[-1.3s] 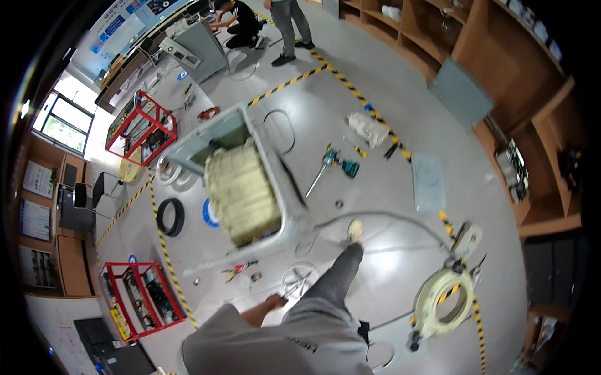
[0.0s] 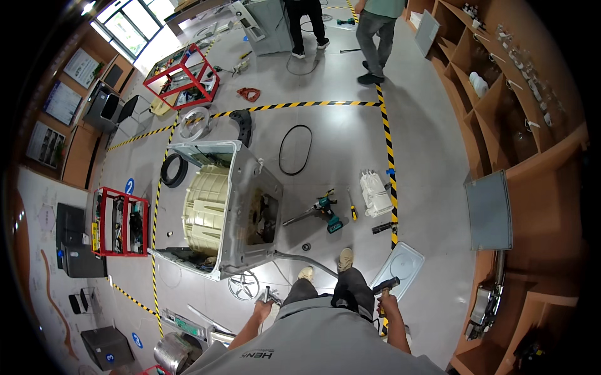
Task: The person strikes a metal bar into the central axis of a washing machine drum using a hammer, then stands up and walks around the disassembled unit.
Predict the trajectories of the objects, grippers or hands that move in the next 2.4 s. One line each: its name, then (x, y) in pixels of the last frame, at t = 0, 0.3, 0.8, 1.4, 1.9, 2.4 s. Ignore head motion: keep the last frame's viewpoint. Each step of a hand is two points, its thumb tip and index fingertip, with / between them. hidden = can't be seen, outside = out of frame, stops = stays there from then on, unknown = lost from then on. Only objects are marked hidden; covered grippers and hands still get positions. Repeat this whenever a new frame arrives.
long steel bar: (266, 296) (281, 293) (291, 286) (302, 235) (294, 233) (285, 232)
hammer with wood and yellow handle: (385, 294) (395, 289) (384, 284) (362, 255) (345, 239) (333, 237)
left hand: (272, 301)/(269, 307) (288, 293)/(284, 300) (299, 281)/(294, 288) (315, 234)/(308, 237) (302, 231)/(295, 233) (290, 231)/(285, 232)
right hand: (381, 295)/(379, 299) (389, 290)/(390, 290) (379, 287)/(379, 288) (358, 258)/(359, 259) (340, 242)/(341, 242) (328, 238)/(328, 240)

